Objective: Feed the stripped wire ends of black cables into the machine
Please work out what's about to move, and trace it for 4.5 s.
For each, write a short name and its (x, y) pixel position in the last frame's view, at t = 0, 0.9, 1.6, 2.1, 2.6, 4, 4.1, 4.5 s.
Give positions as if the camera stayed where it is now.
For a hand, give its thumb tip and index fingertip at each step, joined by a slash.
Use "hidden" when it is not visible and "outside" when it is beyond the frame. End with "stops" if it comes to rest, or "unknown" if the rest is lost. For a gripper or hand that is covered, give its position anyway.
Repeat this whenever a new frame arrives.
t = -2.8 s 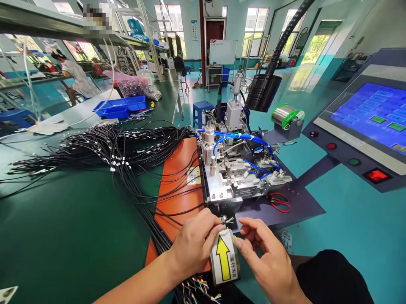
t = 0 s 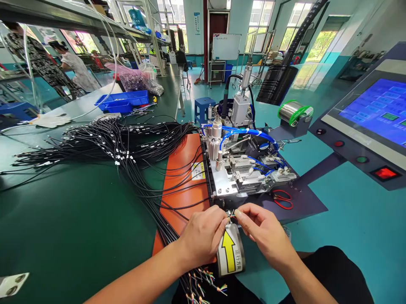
left hand: (227, 220)/(225, 228) (214, 222)/(225, 219) (214, 220)/(223, 218) (212, 219)/(222, 216) (212, 218)/(220, 216) (214, 221)/(221, 217) stops
right hand: (236, 211)/(236, 222) (235, 207)/(234, 217) (233, 207)/(233, 215) (233, 207)/(233, 215) (233, 206)/(232, 215) (235, 206)/(233, 214) (236, 208)/(234, 214) (233, 212)/(233, 220)

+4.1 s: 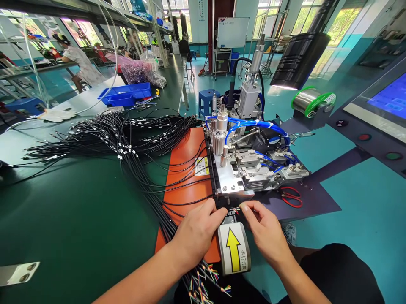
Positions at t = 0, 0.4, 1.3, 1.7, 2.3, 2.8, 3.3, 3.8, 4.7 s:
black cable with stripped wire ends: (230, 211) (230, 212) (229, 212) (228, 211) (224, 213) (195, 201) stops
black cable with stripped wire ends: hidden hidden hidden hidden hidden hidden (183, 234) (229, 227) (240, 213)
left hand: (218, 219)/(226, 214) (217, 219)/(226, 214) (216, 218)/(226, 214) (216, 215)/(219, 219) (210, 216)/(220, 217) (165, 193)/(173, 192) (167, 225)/(174, 233) (217, 226)/(226, 231) (233, 223)/(237, 220)
right hand: (242, 206)/(239, 212) (239, 210)/(238, 219) (238, 204)/(238, 215) (238, 205)/(239, 216) (228, 237)/(224, 240) (189, 254)/(188, 254) (193, 243)/(191, 245) (235, 235)/(230, 230) (256, 227)/(253, 212)

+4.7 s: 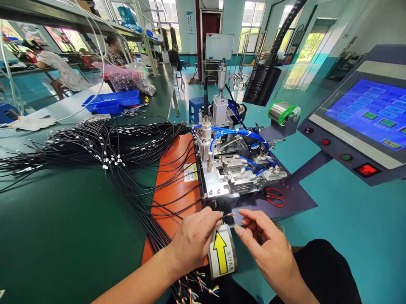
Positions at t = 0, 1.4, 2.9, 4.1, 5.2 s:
black cable with stripped wire ends: (225, 215) (224, 215) (229, 223) (226, 223) (225, 220)
left hand: (219, 225)/(223, 223) (220, 223)/(221, 227) (223, 232)/(220, 238) (223, 229)/(216, 239) (222, 227)/(219, 233)
right hand: (240, 227)/(238, 214) (235, 217)/(233, 220) (241, 214)/(236, 230) (232, 226)/(229, 226) (232, 214)/(231, 224)

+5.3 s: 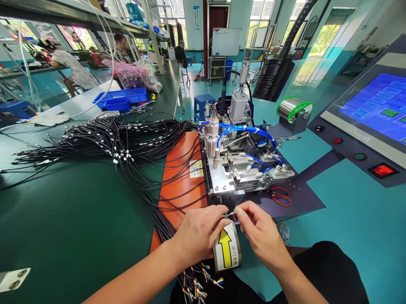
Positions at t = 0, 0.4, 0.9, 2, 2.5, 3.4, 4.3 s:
black cable with stripped wire ends: (230, 215) (226, 214) (222, 212) stops
left hand: (225, 221)/(227, 219) (220, 220)/(222, 225) (218, 218)/(220, 224) (211, 216)/(222, 213) (211, 217)/(222, 213) (214, 218)/(222, 217) (214, 218)/(222, 217)
right hand: (237, 209)/(236, 220) (235, 210)/(232, 219) (233, 213)/(230, 219) stops

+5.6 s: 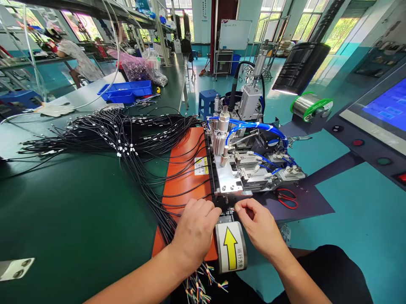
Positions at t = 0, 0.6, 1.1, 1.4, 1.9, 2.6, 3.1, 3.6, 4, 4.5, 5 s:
black cable with stripped wire ends: (227, 210) (193, 203) stops
black cable with stripped wire ends: hidden hidden (178, 241) (179, 238) (196, 238) (232, 214) (230, 212) (230, 212) (230, 212) stops
left hand: (217, 216)/(220, 217) (181, 187)/(189, 185) (163, 232)/(172, 237) (165, 223)/(171, 233) (185, 235)/(179, 234) (228, 217)/(233, 218) (226, 216)/(226, 222) (224, 215)/(224, 222) stops
right hand: (237, 205)/(235, 212) (192, 260)/(192, 258) (192, 252)/(188, 255) (193, 252)/(188, 253) (212, 255)/(208, 252) (247, 226)/(247, 214) (243, 226)/(240, 212) (241, 230)/(235, 214) (241, 229)/(235, 213) (241, 225)/(235, 213) (236, 223)/(230, 225)

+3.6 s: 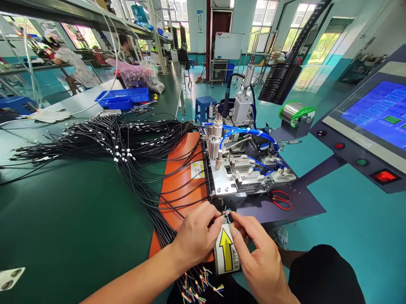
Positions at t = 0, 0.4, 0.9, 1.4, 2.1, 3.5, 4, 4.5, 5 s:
left hand: (220, 217)/(219, 224) (220, 217)/(219, 225) (220, 218)/(220, 224) (220, 219)/(219, 227) (220, 220)/(220, 226) (212, 217)/(222, 215) stops
right hand: (236, 230)/(230, 215) (236, 229)/(230, 214) (235, 226)/(230, 215) (231, 223)/(226, 226) (231, 224)/(228, 232) (233, 206)/(230, 215) stops

